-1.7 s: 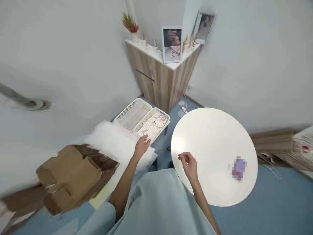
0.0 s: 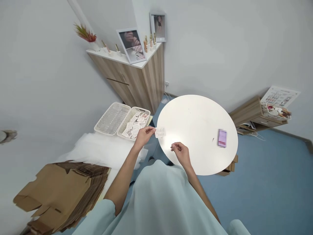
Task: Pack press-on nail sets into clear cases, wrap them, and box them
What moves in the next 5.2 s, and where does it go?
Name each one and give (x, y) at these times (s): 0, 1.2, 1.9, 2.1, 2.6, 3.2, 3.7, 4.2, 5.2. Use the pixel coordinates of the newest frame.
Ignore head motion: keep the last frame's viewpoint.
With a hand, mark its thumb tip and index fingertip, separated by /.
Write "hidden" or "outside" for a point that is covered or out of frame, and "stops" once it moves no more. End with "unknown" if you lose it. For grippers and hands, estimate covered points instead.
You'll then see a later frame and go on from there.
red press-on nail card: (160, 133) (188, 142) (187, 144) (189, 145) (186, 149) (184, 148) (187, 149) (186, 149) (188, 153)
left hand: (156, 129)/(156, 130) (187, 147)/(184, 146) (182, 144)/(180, 143) (183, 148)/(181, 146) (185, 155)/(188, 148) (185, 156)/(179, 143) (181, 151)/(178, 146) (180, 151)/(178, 149) (185, 149)/(183, 143)
right hand: (172, 145)/(172, 147) (194, 141)/(192, 141) (195, 141)/(193, 144) (197, 141)/(194, 143) (192, 143)/(190, 144) (191, 147)/(190, 149) (194, 146)/(193, 149) (195, 148)/(193, 150) (192, 161)/(193, 159)

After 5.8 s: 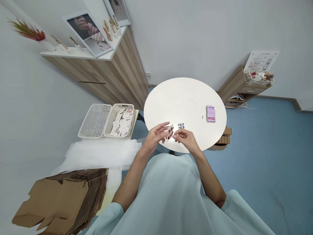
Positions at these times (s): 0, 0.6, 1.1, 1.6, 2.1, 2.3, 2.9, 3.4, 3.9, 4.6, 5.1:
red press-on nail card: (170, 132) (169, 128) (170, 128) (167, 128) (165, 134) (165, 135) (161, 135) stops
blue press-on nail card: (181, 126) (181, 126) (181, 126) (181, 126) (181, 126) (181, 126) (181, 126) (181, 126) (179, 125) (153, 122) (119, 129)
left hand: (169, 132)/(170, 123) (169, 130)/(164, 122) (164, 127)/(162, 124) (169, 131)/(165, 124) (159, 129)/(169, 130) (159, 131)/(169, 132) (157, 137)/(157, 134) (160, 137)/(160, 134) (158, 140)/(159, 136) (127, 139)/(128, 135) (84, 158)/(86, 154)
right hand: (173, 136)/(175, 136) (173, 133)/(174, 136) (175, 130)/(177, 134) (168, 133)/(170, 137) (164, 142)/(168, 123) (163, 143)/(166, 123) (161, 138)/(159, 128) (166, 133)/(167, 125) (181, 129)/(179, 121) (146, 119)/(149, 118) (107, 123)/(114, 120)

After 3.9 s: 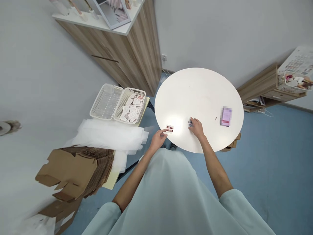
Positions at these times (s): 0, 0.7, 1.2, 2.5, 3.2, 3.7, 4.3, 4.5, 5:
blue press-on nail card: (190, 123) (164, 114) (129, 114) stops
clear hinged plastic case: hidden hidden hidden hidden hidden hidden (129, 120) (150, 121) (181, 127)
left hand: (166, 135)/(168, 131) (136, 129)/(138, 125) (94, 138)/(96, 134) (108, 91)/(101, 85) (113, 100)/(114, 92) (106, 98)/(108, 97) (132, 120)/(134, 119) (153, 122)/(152, 121) (183, 126)/(179, 125)
right hand: (190, 127)/(190, 118) (157, 111)/(160, 110) (117, 109)/(125, 106) (113, 125)/(118, 127) (110, 127)/(114, 128) (114, 129)/(118, 130) (133, 121)/(137, 121) (155, 123)/(157, 124) (183, 135)/(186, 120)

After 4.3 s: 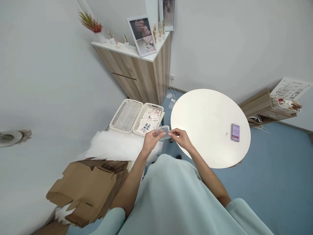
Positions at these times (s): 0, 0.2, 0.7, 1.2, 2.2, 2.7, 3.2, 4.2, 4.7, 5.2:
red press-on nail card: (186, 143) (186, 143) (186, 143) (186, 143) (186, 143) (186, 143) (186, 143) (187, 133) (168, 134) (166, 138)
clear hinged plastic case: (162, 133) (181, 134) (207, 141) (211, 144) (204, 145) (200, 141) (184, 138) (166, 133) stops
left hand: (165, 133)/(164, 132) (184, 135)/(180, 134) (210, 140)/(203, 139) (214, 150)/(207, 133) (206, 150)/(200, 137) (198, 150)/(194, 139) (181, 139)/(179, 132) (161, 135)/(164, 127) stops
right hand: (169, 133)/(169, 134) (187, 136)/(186, 137) (208, 148)/(211, 135) (214, 153)/(212, 140) (213, 151)/(206, 144) (207, 135)/(203, 139) (190, 134)/(190, 133) (188, 133)/(190, 132) (169, 132)/(171, 130) (168, 135)/(168, 132)

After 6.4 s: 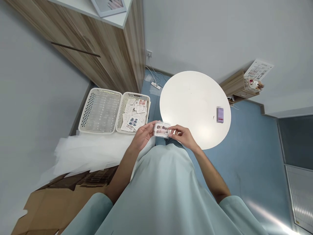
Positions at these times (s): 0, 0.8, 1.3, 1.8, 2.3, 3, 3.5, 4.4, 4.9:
red press-on nail card: (162, 130) (170, 126) stops
clear hinged plastic case: (162, 129) (170, 126) (174, 124) (173, 127) stops
white foam wrapping sheet: hidden hidden hidden hidden hidden (130, 151) (133, 151) (166, 120) (194, 115)
left hand: (153, 124)/(158, 121) (166, 127)/(165, 121) (172, 127)/(169, 122) (173, 130)/(170, 129) (170, 130)/(168, 131) (125, 151)/(117, 148) (120, 154)/(122, 148) (169, 131)/(164, 126) (202, 118)/(196, 119)
right hand: (169, 135)/(167, 130) (175, 129)/(175, 134) (178, 127)/(177, 131) (177, 130)/(175, 133) (176, 129)/(178, 133) (144, 135)/(147, 137) (132, 147)/(133, 143) (176, 132)/(175, 132) (204, 127)/(204, 131)

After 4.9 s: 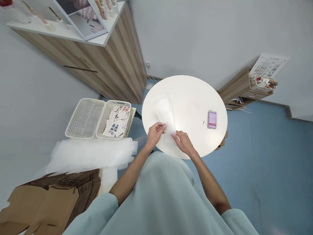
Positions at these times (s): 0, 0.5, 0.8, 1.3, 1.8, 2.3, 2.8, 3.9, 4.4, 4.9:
red press-on nail card: (154, 133) (154, 133) (154, 133) (154, 133) hidden hidden hidden (154, 134) (171, 133) (172, 135)
clear hinged plastic case: (154, 133) (154, 133) (154, 133) (154, 133) (154, 133) (154, 133) (154, 133) (154, 134) (171, 133) (172, 135)
white foam wrapping sheet: (166, 121) (186, 125) (192, 123) (190, 124) (180, 120) (175, 122) (176, 125) stops
left hand: (167, 125)/(166, 126) (190, 129)/(187, 130) (192, 129)/(188, 129) (189, 125)/(184, 126) (171, 118)/(168, 119) (166, 117)/(164, 117) (165, 130)/(163, 127) (154, 137)/(156, 130) (170, 138)/(173, 130) (169, 140)/(173, 131)
right hand: (173, 135)/(174, 140) (197, 124)/(187, 130) (195, 129)/(192, 129) (193, 126)/(194, 126) (194, 119)/(194, 120) (188, 117)/(190, 118) (184, 121)/(187, 122) (187, 133)/(190, 134) (188, 138)/(190, 138) (188, 140)/(188, 141)

